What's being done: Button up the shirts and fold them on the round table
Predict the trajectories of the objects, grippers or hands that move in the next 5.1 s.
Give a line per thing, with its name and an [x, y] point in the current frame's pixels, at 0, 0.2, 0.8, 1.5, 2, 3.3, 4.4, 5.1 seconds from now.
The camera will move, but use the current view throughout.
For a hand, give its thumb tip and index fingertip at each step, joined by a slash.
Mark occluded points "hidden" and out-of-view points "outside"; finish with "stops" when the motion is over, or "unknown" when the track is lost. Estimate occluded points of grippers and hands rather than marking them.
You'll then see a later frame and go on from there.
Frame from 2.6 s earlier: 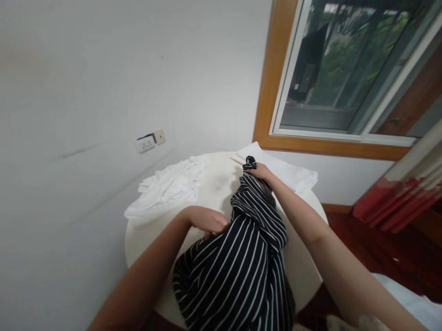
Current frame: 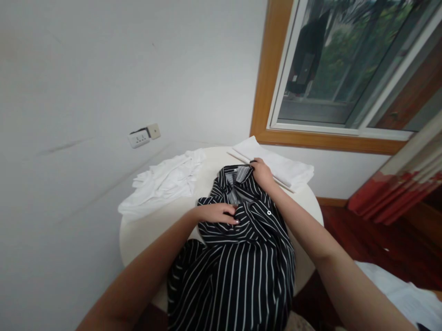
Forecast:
left hand: [238, 223]/[236, 228] [231, 215]/[234, 222] [221, 189]/[226, 185] [229, 167]/[228, 168] [233, 181]/[234, 175] [229, 197]/[230, 189] [227, 199]/[229, 190] [222, 194]/[221, 183]
right hand: [256, 171]/[247, 167] [248, 184]/[235, 176] [247, 205]/[240, 193] [236, 213]/[229, 208] [254, 184]/[251, 185] [272, 176]/[273, 176] [234, 184]/[229, 181] [233, 177]/[231, 176]

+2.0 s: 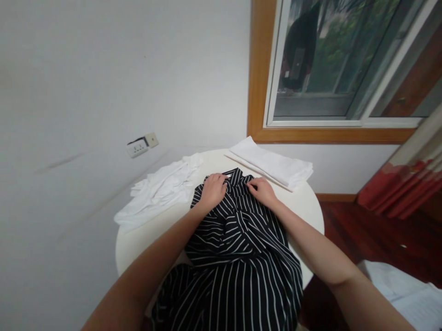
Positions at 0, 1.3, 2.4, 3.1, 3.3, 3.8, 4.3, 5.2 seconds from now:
left hand: [227, 184]/[228, 178] [224, 200]/[226, 192] [222, 203]/[225, 193] [217, 198]/[216, 187] [216, 197]/[216, 191] [207, 186]/[208, 188] [219, 198]/[218, 188] [220, 212]/[223, 194]
right hand: [249, 186]/[246, 186] [267, 176]/[270, 176] [229, 186]/[225, 184] [229, 180]/[226, 179] [228, 193]/[225, 191] [226, 205]/[221, 192] [228, 206]/[223, 197] [239, 213]/[230, 199]

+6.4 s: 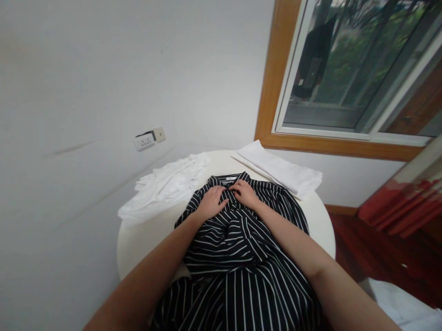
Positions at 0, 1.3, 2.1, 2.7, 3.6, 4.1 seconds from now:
left hand: [226, 199]/[226, 190] [228, 200]/[228, 192] [226, 189]/[227, 186] [226, 189]/[227, 184] [225, 188]/[229, 183] [225, 187]/[226, 180]
right hand: [236, 192]/[229, 190] [235, 192]/[230, 190] [237, 186]/[234, 180] [236, 186]/[232, 184] [241, 182]/[237, 180] [242, 180]/[239, 178]

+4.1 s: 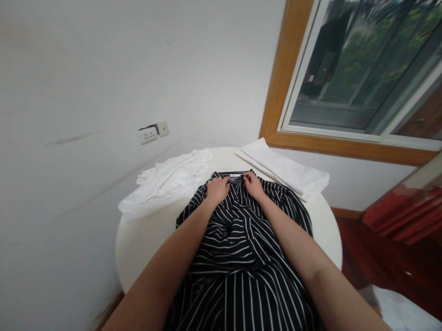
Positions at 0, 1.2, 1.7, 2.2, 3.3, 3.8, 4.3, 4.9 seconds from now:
right hand: [245, 178]/[242, 176] [239, 186]/[236, 178] [240, 185]/[236, 181] [237, 184]/[235, 179] [234, 187]/[234, 182] stops

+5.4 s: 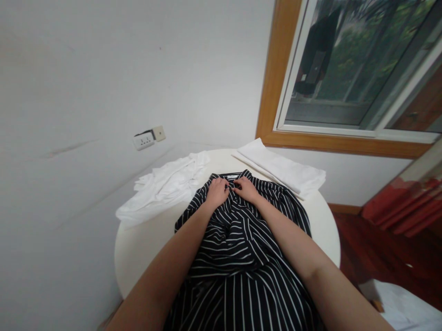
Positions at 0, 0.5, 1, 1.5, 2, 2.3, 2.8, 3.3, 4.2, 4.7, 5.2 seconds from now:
black shirt with white stripes: [237, 257] [236, 256] [236, 256] [236, 256] [237, 256] [236, 255] [236, 255] [236, 255] [248, 247] [248, 250] [248, 251]
left hand: [227, 188]/[228, 185] [228, 188]/[229, 183] [227, 186]/[228, 182] [229, 186]/[224, 176] [229, 186]/[228, 183] [227, 186]/[227, 186] [223, 183]/[223, 186] [226, 186]/[224, 186] [229, 185]/[228, 178] [222, 221]/[228, 206] [203, 236]/[209, 226]
right hand: [233, 189]/[232, 183] [233, 189]/[233, 183] [238, 186]/[235, 181] [237, 186]/[236, 178] [238, 186]/[236, 180] [238, 186]/[236, 181] [238, 185]/[236, 181] [238, 186]/[236, 181] [240, 197]/[239, 188] [240, 196]/[238, 186] [236, 210]/[231, 200]

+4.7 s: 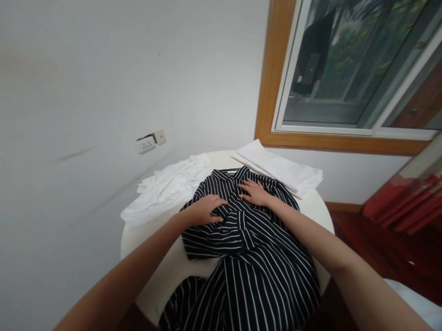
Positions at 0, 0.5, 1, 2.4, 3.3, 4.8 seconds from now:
left hand: [222, 220]/[228, 205] [204, 235]/[210, 226] [175, 197]/[174, 199] [185, 192]/[189, 181] [163, 174]/[166, 169] [232, 198]/[230, 192]
right hand: [239, 196]/[237, 186] [235, 210]/[231, 200] [239, 209]/[235, 202] [235, 210]/[233, 198] [227, 215]/[227, 199] [289, 167]/[289, 167]

